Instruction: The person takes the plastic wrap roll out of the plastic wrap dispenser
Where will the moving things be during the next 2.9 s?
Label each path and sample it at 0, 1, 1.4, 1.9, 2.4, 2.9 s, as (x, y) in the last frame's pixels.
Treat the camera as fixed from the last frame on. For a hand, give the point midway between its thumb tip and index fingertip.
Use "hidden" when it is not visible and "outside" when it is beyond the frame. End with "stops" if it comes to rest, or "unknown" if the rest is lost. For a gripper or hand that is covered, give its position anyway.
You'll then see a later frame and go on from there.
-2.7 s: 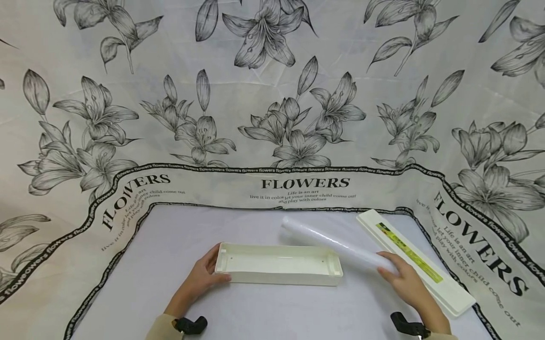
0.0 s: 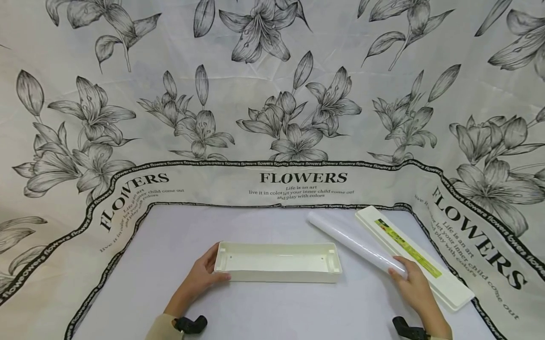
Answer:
right hand: (398, 261) (399, 262) (396, 266) (399, 270) (398, 273) (396, 274)

